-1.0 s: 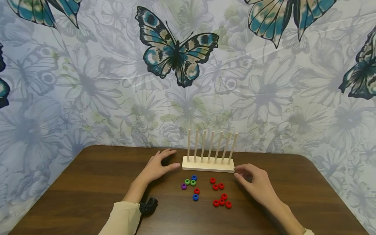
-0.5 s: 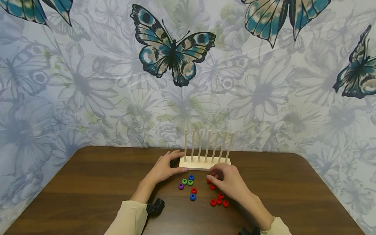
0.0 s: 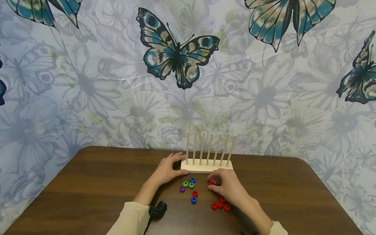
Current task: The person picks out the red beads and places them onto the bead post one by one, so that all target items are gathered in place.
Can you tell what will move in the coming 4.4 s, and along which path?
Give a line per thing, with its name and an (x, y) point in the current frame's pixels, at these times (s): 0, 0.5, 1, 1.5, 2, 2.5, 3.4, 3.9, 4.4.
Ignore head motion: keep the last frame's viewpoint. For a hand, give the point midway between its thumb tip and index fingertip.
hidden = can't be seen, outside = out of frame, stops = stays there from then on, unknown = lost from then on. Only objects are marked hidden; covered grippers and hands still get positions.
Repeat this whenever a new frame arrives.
red bead: (211, 183) (207, 154) (195, 130) (189, 131) (185, 164) stops
red bead: (221, 189) (221, 189) (221, 189) (221, 189) (221, 189) (221, 189) (223, 187) (224, 179) (218, 161)
right hand: (203, 183) (199, 155) (187, 130) (181, 132) (187, 133) (212, 154) (215, 188) (218, 181) (212, 162)

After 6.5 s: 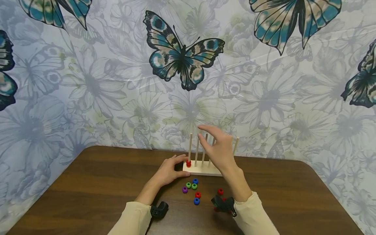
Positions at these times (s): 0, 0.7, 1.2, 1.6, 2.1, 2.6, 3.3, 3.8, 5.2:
red bead: (220, 192) (220, 192) (220, 192) (221, 191) (221, 188) (213, 160) (196, 131) (192, 133) (189, 160)
right hand: (193, 131) (206, 156) (215, 188) (214, 193) (214, 189) (206, 162) (189, 132) (186, 133) (196, 173)

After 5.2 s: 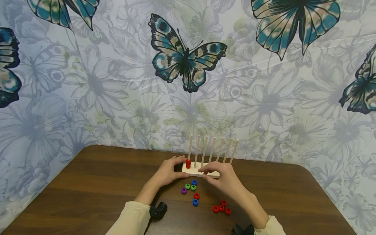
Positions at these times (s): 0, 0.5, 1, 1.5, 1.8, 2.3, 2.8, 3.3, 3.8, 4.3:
red bead: (197, 196) (197, 196) (195, 198) (195, 190) (196, 168) (197, 134) (192, 135) (189, 159) stops
right hand: (196, 174) (191, 193) (189, 198) (188, 191) (189, 169) (189, 135) (185, 136) (191, 137) (204, 145) (218, 162)

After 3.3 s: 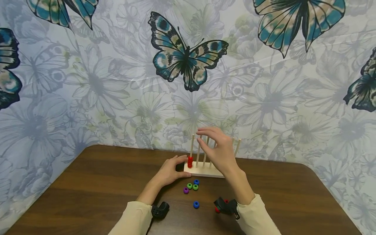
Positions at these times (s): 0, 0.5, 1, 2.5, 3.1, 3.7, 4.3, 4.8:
red bead: (226, 202) (226, 202) (226, 202) (224, 198) (219, 170) (201, 134) (194, 132) (193, 131)
right hand: (192, 136) (206, 145) (220, 161) (217, 198) (211, 170) (195, 135) (187, 133) (188, 132)

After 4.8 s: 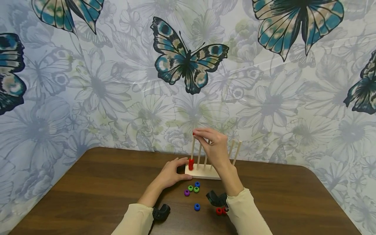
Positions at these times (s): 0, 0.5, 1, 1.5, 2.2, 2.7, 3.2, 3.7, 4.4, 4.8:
red bead: (194, 133) (194, 135) (194, 137) (192, 157) stops
red bead: (219, 211) (219, 211) (219, 211) (219, 211) (219, 211) (219, 211) (219, 211) (218, 212) (220, 207) (219, 187)
right hand: (189, 134) (188, 136) (188, 138) (192, 139) (213, 159) (221, 182) (216, 205) (212, 211) (210, 207) (210, 188)

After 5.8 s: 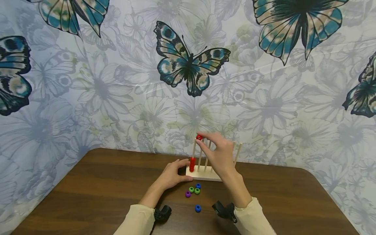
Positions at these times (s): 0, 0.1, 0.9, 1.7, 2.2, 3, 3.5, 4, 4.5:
red bead: (199, 138) (197, 136) (193, 157) stops
red bead: (227, 211) (227, 211) (227, 211) (227, 211) (227, 211) (227, 211) (227, 212) (226, 197) (217, 156)
right hand: (192, 138) (190, 137) (190, 137) (202, 152) (210, 172) (221, 211) (219, 213) (219, 198) (210, 158)

